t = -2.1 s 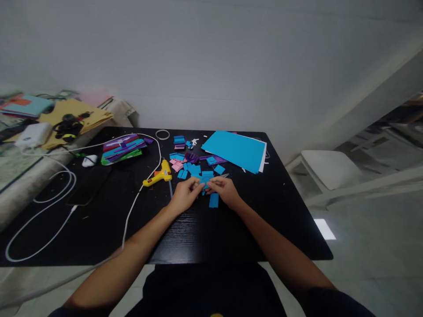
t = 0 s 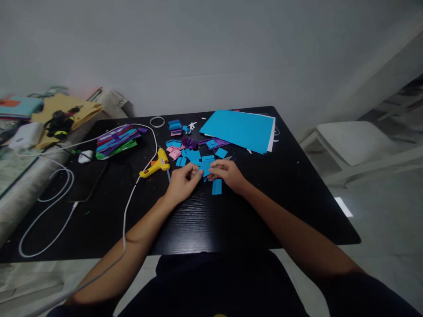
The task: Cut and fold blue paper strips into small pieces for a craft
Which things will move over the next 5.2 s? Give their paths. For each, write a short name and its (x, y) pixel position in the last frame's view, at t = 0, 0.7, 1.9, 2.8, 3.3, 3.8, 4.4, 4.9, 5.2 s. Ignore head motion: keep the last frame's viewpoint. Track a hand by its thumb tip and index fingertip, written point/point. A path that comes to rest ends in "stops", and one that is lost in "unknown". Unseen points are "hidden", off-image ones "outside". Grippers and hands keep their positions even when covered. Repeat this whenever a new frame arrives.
small blue paper piece: (206, 169) (200, 167) (194, 162) (194, 162) (194, 162) hidden hidden hidden hidden
large blue paper sheet: (240, 129) (240, 129) (240, 129) (237, 125) (231, 106) (207, 151) (208, 165) (209, 170) (210, 170)
large blue paper sheet: hidden hidden hidden (227, 138) (230, 134) (245, 128) stops
left hand: (203, 172)/(199, 176) (196, 165)/(193, 172) (201, 173)/(195, 182) (202, 175)/(200, 172) (199, 168)/(199, 170) (182, 154)/(184, 151) (189, 159)/(189, 155) (186, 156)/(187, 166) (187, 157)/(185, 169)
right hand: (206, 170)/(209, 169) (206, 166)/(209, 172) (237, 146)/(239, 135) (243, 143)/(242, 145) (260, 118)/(259, 116) (227, 150)/(232, 151) (226, 155)/(223, 154) (228, 150)/(227, 158) (228, 152)/(231, 161)

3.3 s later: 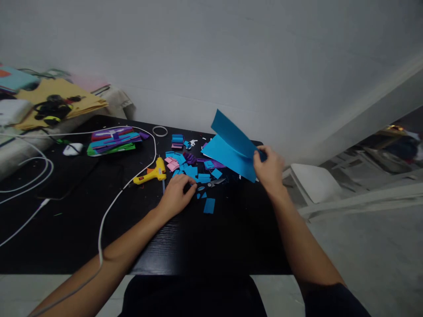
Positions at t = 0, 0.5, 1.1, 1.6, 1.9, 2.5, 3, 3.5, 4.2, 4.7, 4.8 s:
large blue paper sheet: (234, 137) (208, 170) (207, 183) (208, 188) (208, 187) (208, 183) (208, 187) (206, 188) (208, 186) stops
large blue paper sheet: (229, 158) (246, 159) stops
left hand: (196, 184)/(195, 186) (184, 168)/(184, 165) (191, 174)/(189, 170) (188, 171)/(185, 179) (188, 171)/(182, 182) (193, 178)/(189, 163) (193, 178)/(189, 165) (194, 180)/(188, 162) (195, 180)/(192, 168) stops
right hand: (256, 152)/(254, 149) (226, 173)/(229, 174) (224, 177)/(220, 175) (227, 173)/(223, 179) (225, 174)/(225, 183) (226, 180)/(221, 166) (223, 180)/(216, 171) stops

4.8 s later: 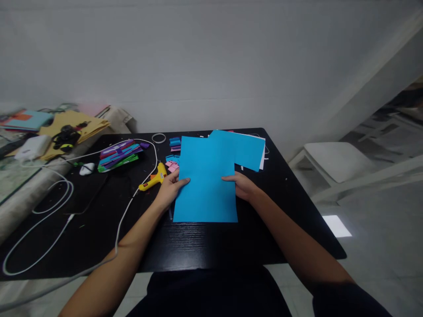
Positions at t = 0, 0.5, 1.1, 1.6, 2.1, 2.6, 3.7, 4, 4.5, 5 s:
large blue paper sheet: (206, 180) (206, 179) (206, 179) (206, 179) (209, 186) (204, 199) (201, 195) (204, 196) (206, 187) (204, 193)
left hand: (192, 179)/(191, 171) (192, 179)/(192, 172) (192, 179)/(192, 173) (191, 177)/(191, 172) (188, 174)/(196, 170) (205, 188)/(197, 172) (200, 182)/(197, 175) (193, 175)/(198, 176) (193, 180)/(190, 172) (183, 177)/(183, 176)
right hand: (220, 176)/(216, 169) (220, 176)/(215, 170) (220, 176)/(215, 169) (220, 176)/(215, 169) (215, 176)/(212, 172) (201, 195)/(199, 177) (207, 187)/(206, 181) (214, 175)/(212, 177) (223, 170)/(226, 167) (232, 176)/(229, 176)

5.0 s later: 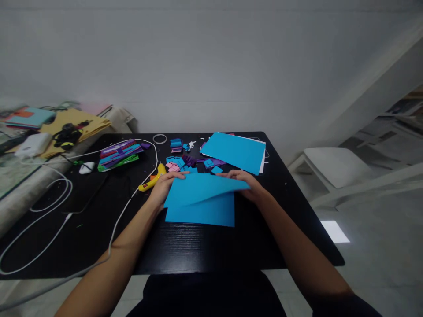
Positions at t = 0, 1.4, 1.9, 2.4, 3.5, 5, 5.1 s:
large blue paper sheet: (204, 195) (208, 197) (208, 197) (210, 197) (212, 203) (205, 224) (205, 225)
left hand: (183, 179)/(183, 178) (197, 185)/(192, 175) (196, 187)/(192, 176) (201, 188)/(195, 178) (202, 190)/(199, 182) (206, 200)/(207, 184) (206, 200)/(207, 184)
right hand: (231, 179)/(229, 179) (213, 181)/(213, 171) (212, 183)/(215, 172) (210, 185)/(218, 173) (217, 176)/(218, 168) (213, 185)/(210, 180) (213, 184)/(210, 180)

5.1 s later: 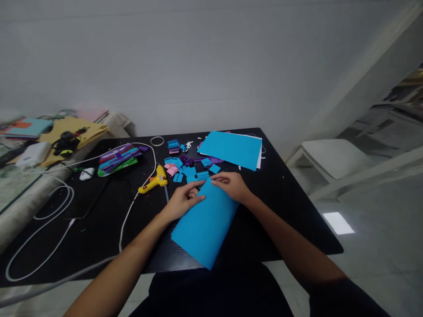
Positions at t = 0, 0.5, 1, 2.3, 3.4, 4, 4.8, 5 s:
large blue paper sheet: (206, 222) (205, 221) (205, 221) (203, 224) (203, 194) (204, 195) (212, 200) (212, 199)
left hand: (205, 198)/(206, 183) (204, 195)/(205, 181) (204, 196)/(206, 181) (204, 194)/(205, 181) (189, 177)/(182, 168) (188, 176)/(182, 169) (192, 178)/(188, 180) (192, 178)/(188, 179)

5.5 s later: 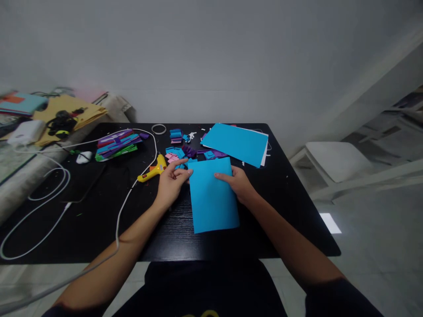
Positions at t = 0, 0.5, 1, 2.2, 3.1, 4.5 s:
large blue paper sheet: (213, 194) (224, 200) (227, 198) (225, 197) (213, 196) (224, 213)
left hand: (194, 170)/(189, 161) (197, 178)/(196, 168) (199, 182)/(199, 172) (200, 179)/(199, 180) (200, 176)/(189, 188) (199, 181)/(201, 173)
right hand: (213, 173)/(214, 167) (218, 177)/(216, 170) (221, 178)/(218, 170) (220, 177)/(218, 170) (222, 171)/(224, 173) (217, 177)/(219, 170)

